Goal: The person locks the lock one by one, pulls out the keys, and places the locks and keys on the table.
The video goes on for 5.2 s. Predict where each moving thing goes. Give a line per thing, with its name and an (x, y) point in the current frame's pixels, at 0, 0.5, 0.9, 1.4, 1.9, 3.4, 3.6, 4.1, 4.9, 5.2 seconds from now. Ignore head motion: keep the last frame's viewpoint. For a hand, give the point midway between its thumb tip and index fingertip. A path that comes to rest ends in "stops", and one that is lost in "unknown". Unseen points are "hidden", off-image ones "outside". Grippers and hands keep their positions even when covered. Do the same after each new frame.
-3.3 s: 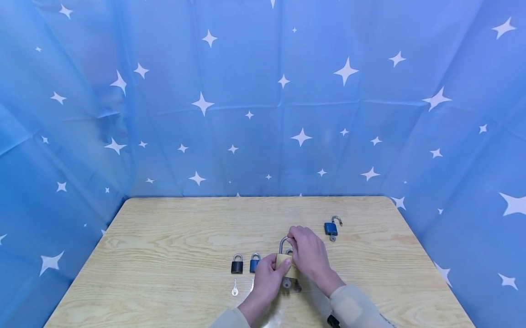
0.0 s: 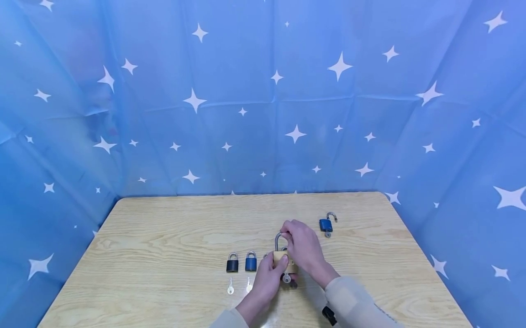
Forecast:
large brass padlock: (284, 257) (281, 259) (281, 258) (281, 258) (282, 258) (283, 249) (284, 249) (283, 248) (279, 244) (280, 243)
left hand: (293, 255) (288, 255) (290, 255) (293, 255) (293, 257) (291, 247) (291, 247) (291, 247) (287, 244) (288, 242)
right hand: (289, 236) (289, 240) (296, 246) (288, 239) (288, 238) (289, 267) (290, 266) (290, 266) (289, 277) (292, 279)

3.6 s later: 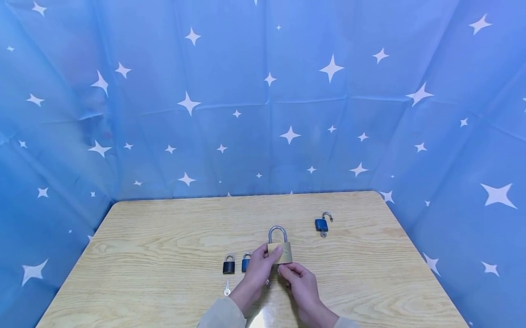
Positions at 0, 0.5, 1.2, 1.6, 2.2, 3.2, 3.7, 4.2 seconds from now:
large brass padlock: (279, 249) (278, 248) (275, 245) (276, 244) (287, 242) (306, 252) stops
silver key for brass padlock: (279, 269) (279, 268) (279, 270) (282, 273) (290, 281) (311, 280) stops
left hand: (287, 247) (287, 247) (283, 244) (284, 242) (292, 244) (311, 254) (308, 255) (306, 256)
right hand: (286, 266) (285, 266) (285, 277) (288, 279) (300, 280) (319, 282) stops

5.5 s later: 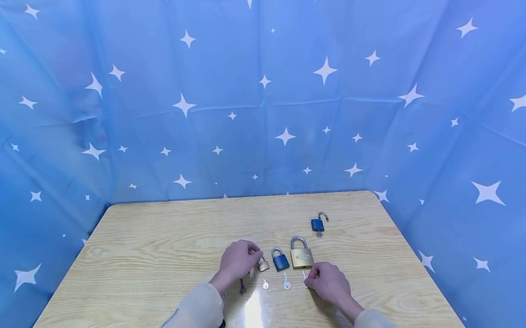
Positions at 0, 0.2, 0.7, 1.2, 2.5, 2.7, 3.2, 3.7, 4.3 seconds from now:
blue padlock: (318, 224) (318, 224) (318, 224) (316, 224) (315, 223) (314, 223) (299, 219) (273, 234) (271, 242)
silver key for blue padlock: (320, 234) (320, 234) hidden hidden hidden hidden hidden (275, 249) hidden
left hand: (268, 254) (267, 253) (263, 250) (259, 252) (258, 257) (258, 256) (257, 245) (269, 225) (281, 228)
right hand: (315, 283) (317, 282) (322, 239) (329, 228) (322, 230) (322, 230) (307, 220) (279, 236) (270, 248)

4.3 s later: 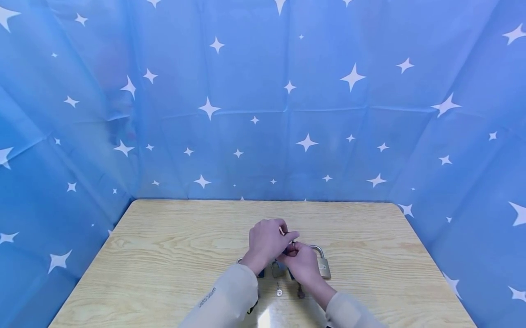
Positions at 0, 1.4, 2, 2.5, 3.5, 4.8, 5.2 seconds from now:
blue padlock: (288, 249) (280, 257) (281, 257) (281, 257) (283, 255) (285, 248) (286, 250)
silver key for blue padlock: hidden (281, 273) (282, 273) (282, 273) (284, 271) (286, 264) (286, 266)
left hand: (299, 235) (287, 241) (288, 243) (287, 245) (285, 243) (293, 264) (294, 266)

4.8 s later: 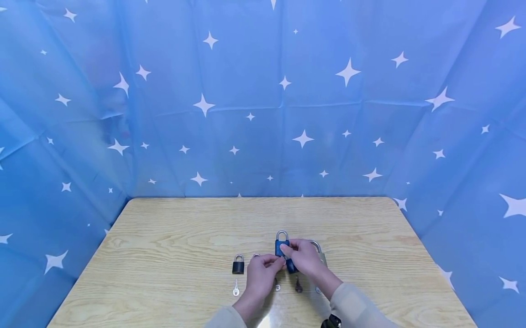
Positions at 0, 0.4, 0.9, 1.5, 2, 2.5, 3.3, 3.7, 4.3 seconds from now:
blue padlock: (282, 244) (283, 246) (282, 246) (287, 245) (310, 244) (330, 246) (338, 252) stops
silver key for blue padlock: (284, 260) (284, 262) (285, 266) (294, 277) (317, 283) (337, 282) (343, 290) (344, 291) (340, 283)
left hand: (291, 260) (291, 262) (293, 267) (300, 279) (325, 285) (345, 287) (351, 294) (352, 295) (349, 289)
right hand: (288, 248) (287, 249) (288, 249) (294, 247) (320, 248) (343, 249) (351, 255) (350, 257) (355, 252)

